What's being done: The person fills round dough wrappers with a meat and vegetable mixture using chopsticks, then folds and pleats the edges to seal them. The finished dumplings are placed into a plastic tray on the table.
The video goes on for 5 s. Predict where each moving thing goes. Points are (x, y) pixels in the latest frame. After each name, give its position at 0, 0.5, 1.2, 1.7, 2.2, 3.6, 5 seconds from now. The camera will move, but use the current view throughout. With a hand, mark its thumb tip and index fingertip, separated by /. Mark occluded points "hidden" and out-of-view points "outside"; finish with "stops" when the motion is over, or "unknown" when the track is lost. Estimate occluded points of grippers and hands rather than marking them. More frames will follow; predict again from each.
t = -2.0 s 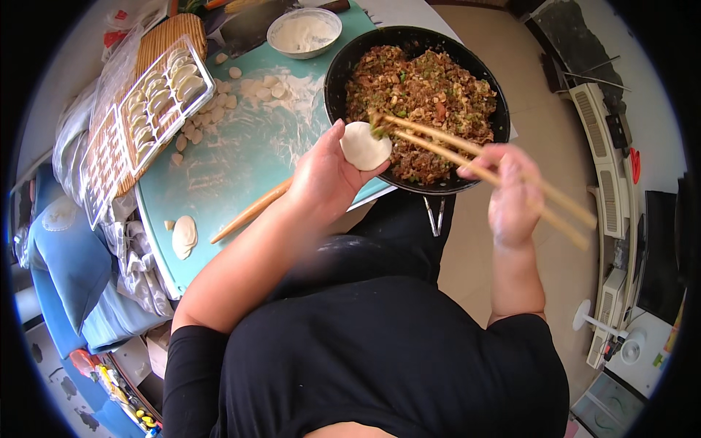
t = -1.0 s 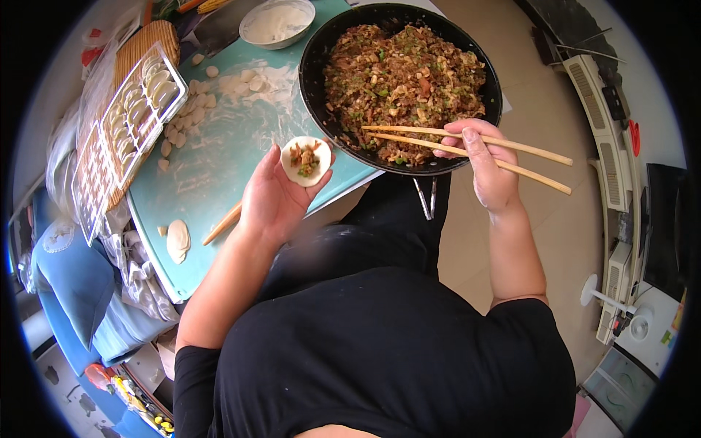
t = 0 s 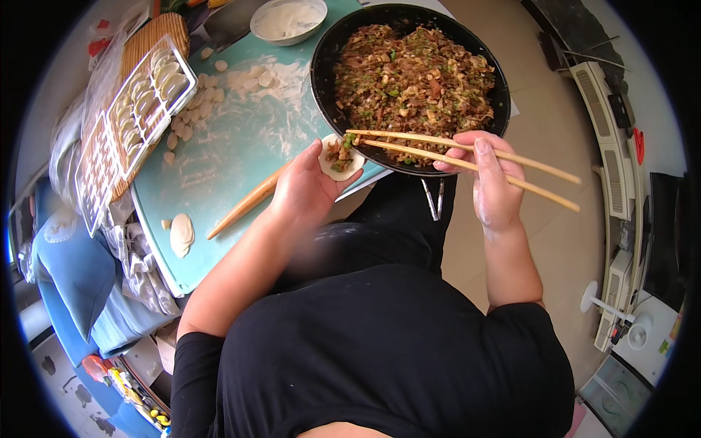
pair of wooden chopsticks: (466, 155) (444, 200) (452, 192) (435, 205) (442, 174) (508, 140) (413, 138)
round dough wrapper: (341, 157) (337, 158) (329, 161) (318, 165) (309, 172) (324, 128) (316, 162)
left hand: (317, 140)/(343, 136) (311, 143)/(339, 140) (307, 148)/(332, 143) (289, 152)/(321, 144) (275, 154)/(317, 149) (287, 105)/(336, 106) (276, 138)/(327, 135)
right hand: (484, 143)/(457, 137) (460, 196)/(447, 186) (481, 181)/(462, 174) (453, 195)/(441, 189) (520, 141)/(489, 144) (542, 126)/(520, 123) (479, 102)/(456, 110)

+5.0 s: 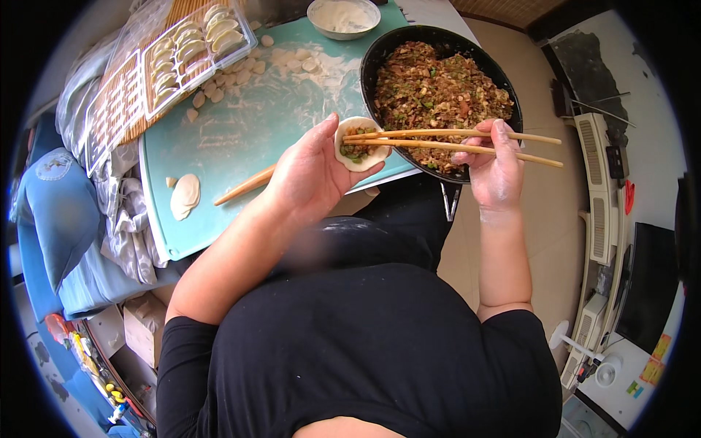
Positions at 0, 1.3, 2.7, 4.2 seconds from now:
pair of wooden chopsticks: (455, 140) (472, 186) stops
round dough wrapper: (360, 143) (327, 154) (308, 190) (310, 190)
left hand: (332, 111)/(374, 123) (297, 130)/(343, 133) (335, 211)/(323, 164) (318, 208)/(309, 164)
right hand: (506, 125)/(487, 128) (473, 188)/(472, 212) (337, 192)/(337, 184) (357, 176)/(342, 167)

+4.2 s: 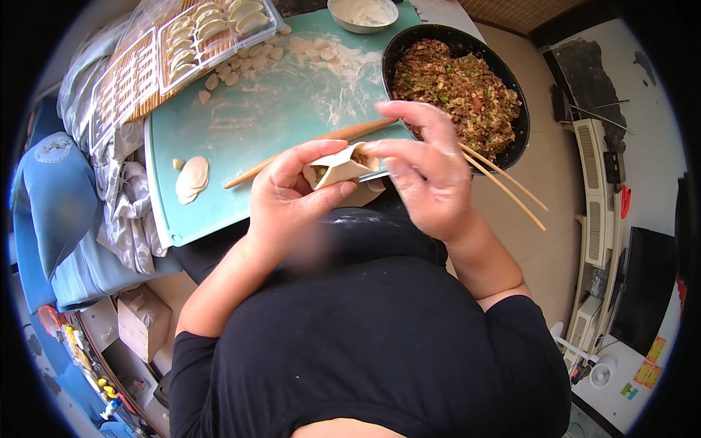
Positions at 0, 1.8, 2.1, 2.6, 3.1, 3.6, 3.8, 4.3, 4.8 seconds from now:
round dough wrapper: (343, 165) (326, 158) (329, 158) (325, 167) (332, 167) (329, 176) (328, 171) (347, 142) (342, 147)
left hand: (346, 186)/(340, 142) (338, 176)/(324, 135) (333, 176)/(322, 137) (343, 181)/(329, 145) (344, 178)/(332, 139) (346, 190)/(337, 150) (347, 183)/(337, 145) (314, 151)/(307, 133) (336, 164)/(324, 148)
right hand: (393, 153)/(379, 143) (350, 167)/(358, 158) (346, 169)/(355, 140) (346, 168)/(336, 144) (345, 170)/(335, 147) (352, 174)/(340, 163) (353, 165)/(341, 144) (351, 160)/(339, 119) (339, 167)/(338, 129)

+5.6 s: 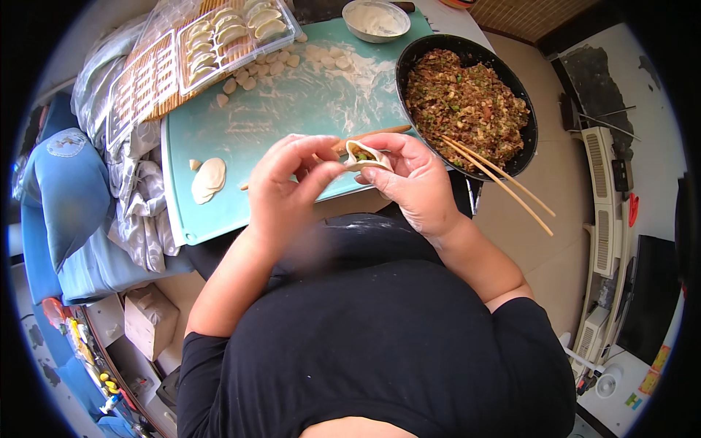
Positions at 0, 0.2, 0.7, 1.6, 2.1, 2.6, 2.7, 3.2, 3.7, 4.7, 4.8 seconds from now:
round dough wrapper: (366, 158) (363, 165) (365, 159) (364, 175) (366, 180) (363, 182) (362, 183) (347, 169) (334, 168) (323, 202) (323, 203)
left hand: (338, 167)/(335, 150) (342, 166)/(344, 152) (346, 172)/(344, 154) (346, 173)/(348, 158) (350, 172)/(356, 154) (347, 172)/(347, 162) (347, 174)/(350, 163) (330, 167)/(326, 147) (335, 177)/(331, 133) (324, 187)/(342, 171) (322, 189)/(340, 177)
right hand: (364, 172)/(361, 141) (366, 174)/(362, 145) (363, 168)/(359, 145) (367, 165)/(358, 154) (372, 158)/(354, 156) (366, 159)/(348, 157) (365, 161)/(347, 158) (365, 153)/(345, 144) (355, 144)/(343, 141) (323, 178)/(334, 175) (321, 183)/(336, 180)

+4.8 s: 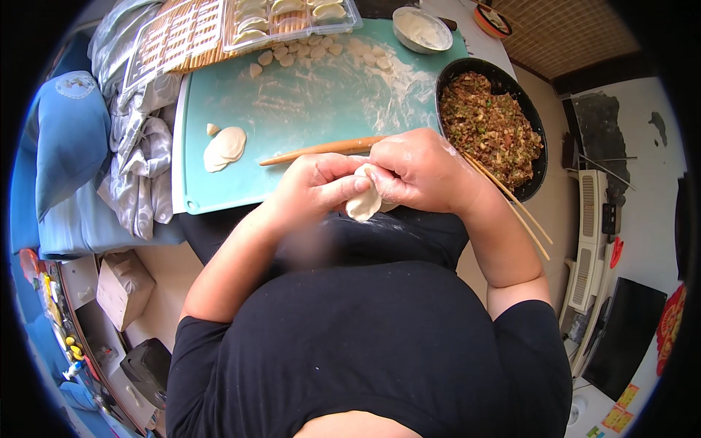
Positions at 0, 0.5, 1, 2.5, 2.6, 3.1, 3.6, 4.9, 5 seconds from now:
pair of wooden chopsticks: (510, 200) (510, 200) (510, 200) (510, 200) (510, 200) (510, 200) hidden (522, 189) (524, 184)
round dough wrapper: (365, 193) (358, 162) (350, 147) (341, 18) stops
round dough wrapper: (229, 143) (229, 143) (229, 143) (229, 143) (229, 143) (229, 143) (229, 143) (384, 116) (380, 125)
left hand: (366, 179)/(380, 171) (352, 164)/(359, 139) (349, 160)/(343, 122) (282, 158)/(277, 139) (282, 160)/(277, 140) (285, 158)/(279, 137) (212, 138)/(209, 136) (357, 94)/(393, 97) (368, 111)/(392, 104)
right hand: (369, 172)/(379, 173) (374, 152)/(384, 164) (376, 148)/(378, 171) (345, 23)/(345, 14) (344, 26)/(343, 19) (354, 23)/(354, 16) (350, 55)/(351, 51) (537, 185)/(533, 180) (519, 168)/(514, 167)

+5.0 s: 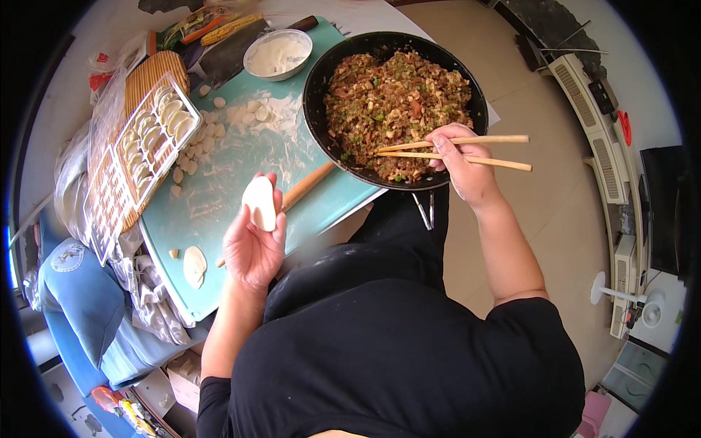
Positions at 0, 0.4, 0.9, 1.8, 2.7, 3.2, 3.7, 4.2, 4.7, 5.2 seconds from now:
pair of wooden chopsticks: (455, 149) (450, 87) (411, 72) (438, 91) (423, 103) (458, 131) (436, 165) (456, 131) (452, 174) (448, 153)
round dough wrapper: (260, 204) (271, 205) (270, 209) (293, 180) (292, 191) (330, 149) (321, 147) (328, 147) (334, 147) (335, 152)
left hand: (236, 207)/(260, 176) (245, 203)/(270, 180) (240, 204)/(273, 184) (267, 170)/(300, 156) (271, 182)/(300, 169) (300, 131)/(339, 126) (284, 137)/(328, 125) (289, 131)/(336, 121) (295, 130)/(342, 121) (298, 134)/(344, 126)
right hand: (434, 139)/(430, 139) (450, 69)/(438, 71) (403, 57)/(395, 66) (455, 73)/(441, 82) (415, 85)/(405, 97) (479, 114)/(457, 117) (461, 165)/(443, 157) (510, 117)/(482, 116) (472, 169)/(457, 161) (498, 121)/(473, 127)

